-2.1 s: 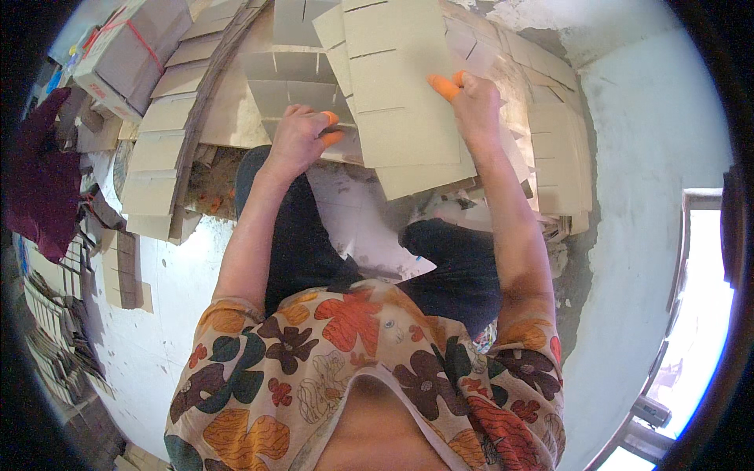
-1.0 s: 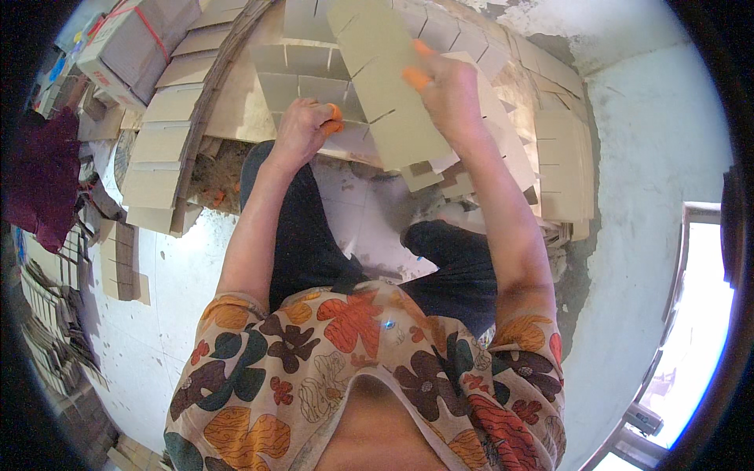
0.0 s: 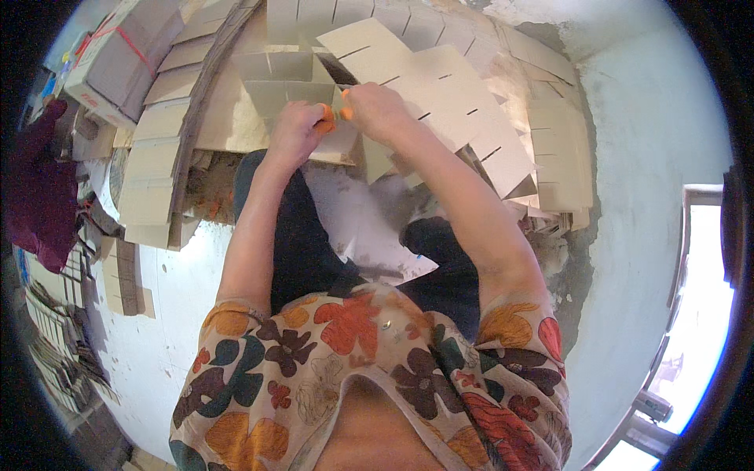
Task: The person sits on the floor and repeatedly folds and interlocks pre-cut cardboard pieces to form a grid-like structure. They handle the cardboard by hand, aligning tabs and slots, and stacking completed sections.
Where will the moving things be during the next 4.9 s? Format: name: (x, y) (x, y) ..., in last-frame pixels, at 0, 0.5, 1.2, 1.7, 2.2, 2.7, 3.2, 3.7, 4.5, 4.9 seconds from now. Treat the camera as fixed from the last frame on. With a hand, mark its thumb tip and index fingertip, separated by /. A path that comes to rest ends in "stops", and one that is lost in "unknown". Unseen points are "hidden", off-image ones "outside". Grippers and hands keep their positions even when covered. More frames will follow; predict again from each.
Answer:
assembled cardboard divider grid: (359, 118) (366, 119) (361, 102) (309, 99) (309, 99) (346, 117) (345, 117) (365, 113) (411, 97) (387, 67)
short slotted cardboard sheet: (379, 68) (394, 89) (400, 87) (400, 70) (343, 70) (304, 84) (295, 93) (297, 106) hidden hidden
short slotted cardboard sheet: (471, 118) (471, 118) (471, 118) (471, 118) (471, 118) (471, 118) (471, 118) (471, 118) (566, 139) (582, 133)
left hand: (330, 125)/(326, 119) (326, 124)/(324, 118) (335, 128)/(332, 119) (351, 95)/(348, 89) (284, 116)/(272, 98) (291, 125)/(287, 118) (293, 120)/(288, 112) (299, 134)/(301, 93) (337, 72)/(356, 30) (325, 77)/(332, 57)
right hand: (352, 106)/(357, 104) (418, 118)/(436, 76) (398, 60)/(416, 32) (430, 18)/outside (386, 86)/(394, 67) (332, 86)/(334, 78) (316, 100)/(316, 90) (348, 91)/(365, 67) (574, 149)/(580, 156) (589, 154)/(583, 150)

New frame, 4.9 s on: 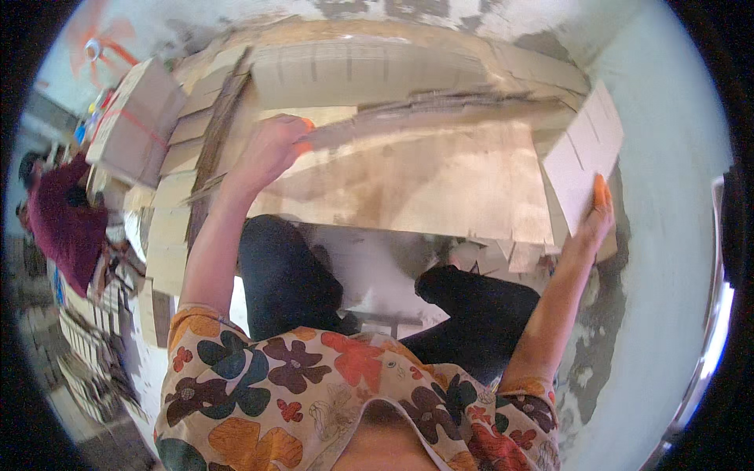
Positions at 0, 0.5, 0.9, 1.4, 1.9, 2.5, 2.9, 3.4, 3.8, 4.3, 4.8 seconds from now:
assembled cardboard divider grid: (365, 124) (178, 185) (178, 156) stops
short slotted cardboard sheet: (584, 155) (513, 112) (389, 127) (521, 81) (512, 82) (515, 85) (506, 88) (494, 92) (503, 99) (500, 96) (493, 93)
long slotted cardboard strip: hidden (355, 80) (355, 80) (355, 80) (374, 82) (385, 93) (397, 107) (408, 113) (437, 146) stops
left hand: (302, 147)/(305, 127) (201, 172)/(181, 159) (354, 131)/(355, 128) (435, 83)/(426, 58) (427, 76)/(430, 66) (431, 87)/(433, 86) (441, 107)/(442, 107) (457, 117)/(455, 117) (468, 111)/(454, 85) (432, 83)/(436, 51) (431, 76)/(432, 68)
right hand: (600, 177)/(595, 172) (559, 141)/(554, 120) (419, 160)/(434, 120) (520, 132)/(548, 105) (513, 130)/(542, 104) (513, 128)/(543, 102) (504, 130)/(532, 102) (498, 139)/(516, 112) (501, 148)/(514, 128) (500, 146)/(516, 120) (498, 148)/(516, 117)

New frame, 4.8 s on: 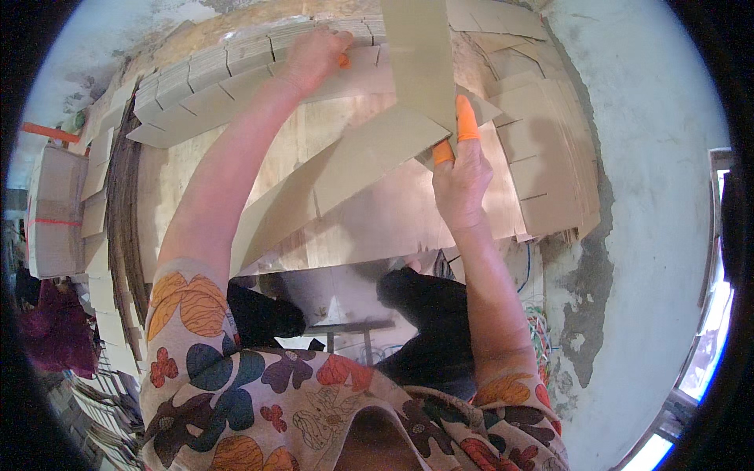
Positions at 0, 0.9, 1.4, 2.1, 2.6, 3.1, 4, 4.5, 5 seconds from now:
short slotted cardboard sheet: (422, 71) (419, 74) (422, 81) (411, 81) (419, 86) (427, 118) (418, 150) stops
long slotted cardboard strip: (265, 92) (277, 103) (327, 213) stops
long slotted cardboard strip: hidden (253, 79) (253, 79) (257, 84) (259, 86) (265, 119) (272, 156) (267, 144) (292, 133)
left hand: (340, 55)/(340, 44) (361, 61)/(362, 54) (376, 59)/(364, 37) (338, 43)/(339, 31) (347, 40)/(349, 32) (348, 81)/(349, 74) (349, 113)/(352, 102) (335, 102)/(348, 93) (342, 102)/(349, 95)
right hand: (439, 143)/(460, 99) (441, 144)/(460, 99) (441, 159)/(449, 114) (440, 165)/(444, 125) (452, 177)/(451, 125) (466, 211)/(459, 180) (452, 217)/(448, 203) (444, 208)/(440, 196) (452, 206)/(448, 198)

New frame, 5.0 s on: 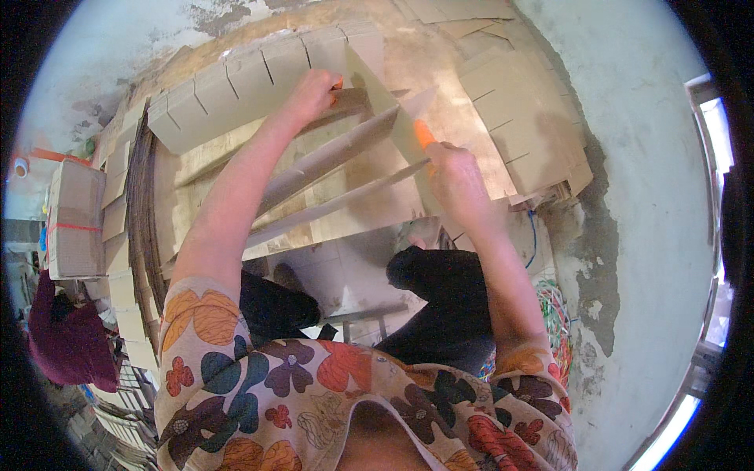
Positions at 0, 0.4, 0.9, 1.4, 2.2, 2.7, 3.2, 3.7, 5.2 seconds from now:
short slotted cardboard sheet: (395, 118) (390, 119) (398, 133) (412, 136) (422, 152) stops
long slotted cardboard strip: (316, 165) (316, 165) (316, 165) (322, 151) stops
long slotted cardboard strip: (289, 127) (275, 121) (269, 125) (275, 121) stops
bunch of slotted cardboard sheets: (516, 115) (516, 115) (516, 115) (516, 115) (516, 115) (516, 115) (527, 112) (528, 121) (530, 126)
left hand: (329, 97)/(334, 90) (342, 100)/(332, 78) (320, 95)/(311, 83) (299, 159)/(286, 147) (283, 166)/(279, 132) (268, 166)/(262, 137) (265, 171)/(258, 142) (259, 173)/(253, 147) (268, 176)/(261, 152)
right hand: (433, 167)/(428, 160) (428, 159)/(426, 150) (435, 157)/(432, 155) (452, 158)/(449, 148) (525, 154)/(554, 134) (535, 157)/(565, 146) (549, 156)/(574, 143) (552, 162)/(562, 144) (553, 161)/(566, 147)

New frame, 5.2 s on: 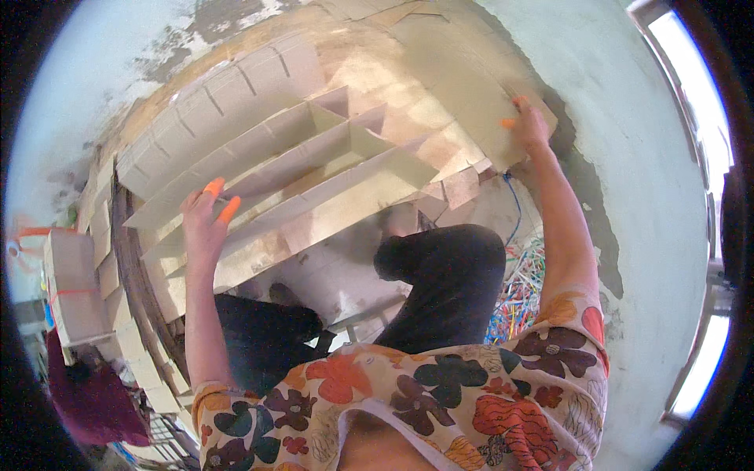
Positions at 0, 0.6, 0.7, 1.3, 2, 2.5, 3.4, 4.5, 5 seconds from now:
long slotted cardboard strip: (309, 206) (309, 206) (309, 206) (309, 206) (272, 218) (270, 225) (263, 222) stops
long slotted cardboard strip: (242, 147) (242, 147) (242, 147) (242, 147) (242, 147) (242, 147) (221, 160) stops
bunch of slotted cardboard sheets: (471, 92) (366, 148) (369, 147) (346, 138) stops
short slotted cardboard sheet: hidden (401, 129) (403, 133) (445, 90) (324, 128) (331, 130) (315, 139) (304, 146) (305, 150)
left hand: (233, 202)/(221, 182) (285, 218)/(275, 195) (287, 216)/(278, 194) (290, 196)/(268, 176) (306, 200)/(301, 188) (303, 197)/(299, 187) (243, 135)/(237, 122) (242, 132)/(242, 125) (313, 187)/(305, 179)
right hand: (508, 121)/(519, 103) (465, 123)/(460, 120) (455, 130)/(455, 127) (489, 108)/(493, 99) (373, 122)/(362, 88) (376, 114)/(377, 97) (363, 139)/(364, 121) (340, 142)/(345, 137) (359, 150)/(346, 135)

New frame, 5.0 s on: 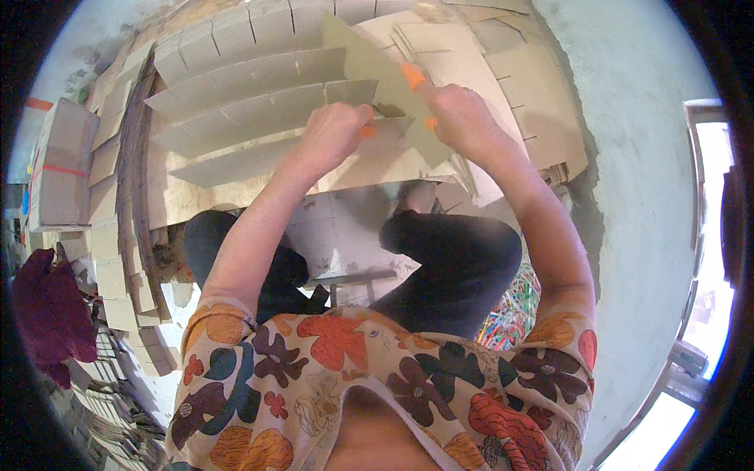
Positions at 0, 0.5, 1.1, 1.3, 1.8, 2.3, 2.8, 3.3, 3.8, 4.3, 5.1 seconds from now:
long slotted cardboard strip: (304, 147) (303, 149) (303, 149) (303, 149) (288, 155) (287, 155) (288, 152) (294, 151) stops
short slotted cardboard sheet: (471, 97) (471, 97) (479, 107) (513, 86) (385, 84) (366, 83) (343, 96) (336, 112) (334, 114) (334, 114) hidden
short slotted cardboard sheet: hidden hidden hidden hidden hidden hidden (462, 94) (462, 94) (475, 104) (473, 74) (294, 86)
left hand: (371, 133)/(364, 122) (368, 133)/(352, 116) (396, 105)/(379, 69) (355, 122)/(333, 91) (325, 146)/(320, 136) (326, 142)/(323, 134) (327, 145)/(324, 135) (330, 140)/(325, 130) (317, 145)/(300, 124) (294, 145)/(273, 123) (167, 194)/(165, 186)
right hand: (433, 114)/(425, 96) (486, 92)/(509, 69) (517, 108)/(511, 107) (548, 95)/(544, 92) (415, 62)/(416, 29) (385, 55)/(382, 25) (361, 80)/(352, 56) (344, 102)/(355, 86) (505, 114)/(512, 115) (529, 84)/(514, 84) (330, 78)/(326, 29)

